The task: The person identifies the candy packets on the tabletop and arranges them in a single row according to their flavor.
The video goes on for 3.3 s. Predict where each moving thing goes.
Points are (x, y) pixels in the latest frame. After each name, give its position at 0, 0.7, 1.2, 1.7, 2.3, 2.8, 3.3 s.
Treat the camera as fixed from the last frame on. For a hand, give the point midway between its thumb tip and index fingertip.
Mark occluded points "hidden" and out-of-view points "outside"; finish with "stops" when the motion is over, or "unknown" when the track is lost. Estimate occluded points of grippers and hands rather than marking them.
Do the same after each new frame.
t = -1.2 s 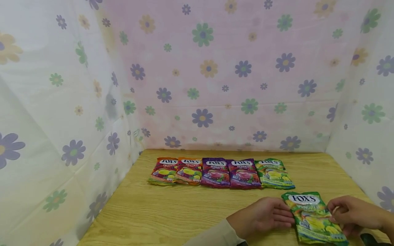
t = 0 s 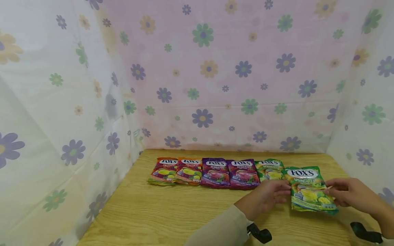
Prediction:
green Fox's candy packet: (309, 189) (302, 169) (302, 167) (297, 171) (298, 172) (299, 172) hidden
left hand: (285, 184) (282, 169) (286, 168) unknown
right hand: (319, 187) (312, 166) (314, 165) (310, 169) stops

